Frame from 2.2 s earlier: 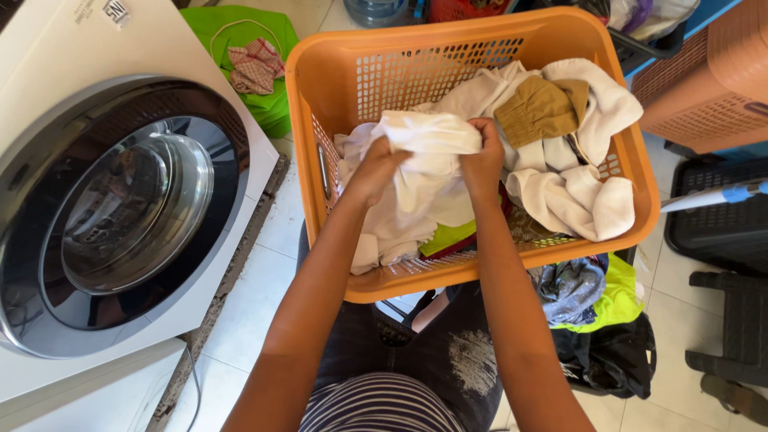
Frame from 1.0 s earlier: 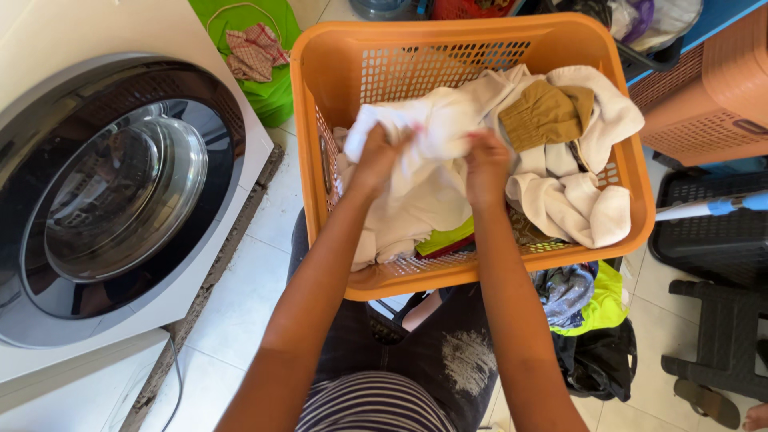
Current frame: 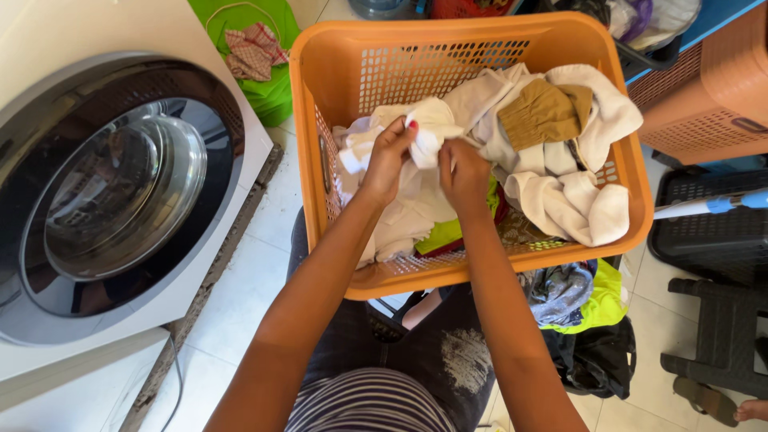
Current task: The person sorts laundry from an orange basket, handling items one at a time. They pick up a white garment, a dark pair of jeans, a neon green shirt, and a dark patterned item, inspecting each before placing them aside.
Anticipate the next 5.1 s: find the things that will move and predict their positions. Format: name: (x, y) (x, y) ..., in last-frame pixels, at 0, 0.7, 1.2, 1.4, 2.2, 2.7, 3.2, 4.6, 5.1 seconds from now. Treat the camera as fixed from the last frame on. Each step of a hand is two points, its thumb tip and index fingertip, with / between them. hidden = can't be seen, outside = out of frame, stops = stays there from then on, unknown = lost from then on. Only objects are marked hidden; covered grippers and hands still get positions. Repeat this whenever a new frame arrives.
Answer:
white garment with metal button: (414, 142) (475, 132) (399, 143) (393, 140) (412, 115) (398, 123) (391, 131) (400, 136) (391, 121)
left hand: (417, 113)/(431, 109) (408, 133)/(427, 108) (382, 136)/(403, 109) (390, 126)/(399, 98) (446, 152)/(430, 137) (396, 110)/(407, 106) (441, 150)/(427, 129) (412, 140)/(410, 124) (427, 132)/(421, 123)
right hand: (448, 145)/(449, 144) (628, 131)/(616, 136) (403, 226)/(410, 191) (397, 170)/(407, 168) (481, 125)/(471, 113) (450, 127)/(449, 135) (466, 132)/(457, 130) (471, 140)/(468, 143) (448, 146)/(449, 136)

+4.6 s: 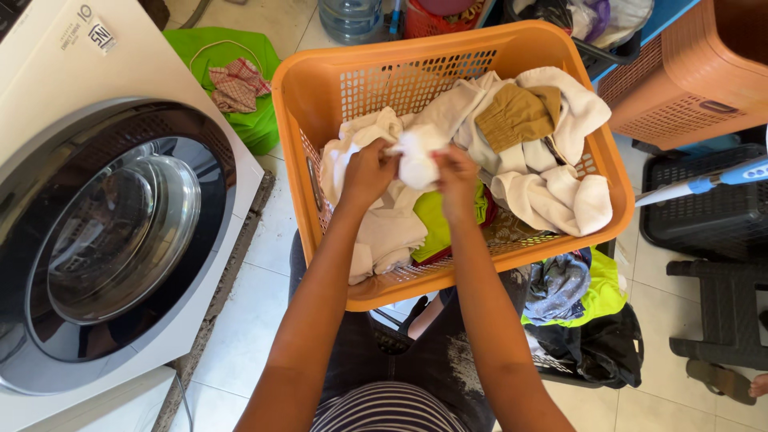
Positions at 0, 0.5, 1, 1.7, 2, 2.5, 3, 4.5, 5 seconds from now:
white garment with metal button: (386, 150) (376, 137) (377, 143) (378, 152) (388, 157) (440, 160) (468, 150) (396, 151) (414, 171)
left hand: (398, 153)/(395, 138) (412, 144)/(406, 136) (377, 131)/(391, 128) (393, 139)/(402, 141) (407, 142)/(413, 147) (415, 147)/(411, 123) (392, 133)/(407, 120) (370, 126)/(358, 105) (415, 156)/(400, 122)
right hand: (455, 147)/(453, 150) (434, 155)/(434, 145) (432, 158)/(433, 155) (421, 167)/(418, 155) (459, 150)/(447, 142) (511, 158)/(524, 141) (539, 131)/(580, 81) (427, 167)/(422, 152) (444, 140)/(449, 152)

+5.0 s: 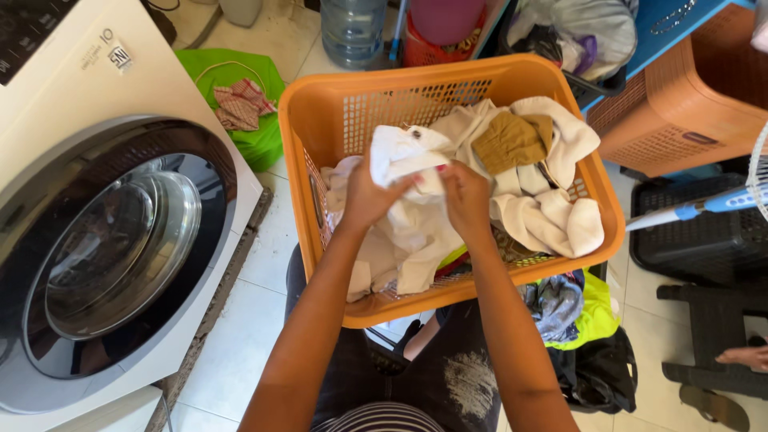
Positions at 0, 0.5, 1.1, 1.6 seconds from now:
white garment with metal button: (412, 192) (434, 203) (405, 198) (408, 202)
left hand: (413, 178)/(399, 144) (424, 191)/(408, 179) (403, 162)/(401, 152) (406, 159)/(413, 151)
right hand: (441, 163)/(446, 174) (487, 150)/(495, 170) (414, 186)/(410, 174) (414, 186)/(409, 187)

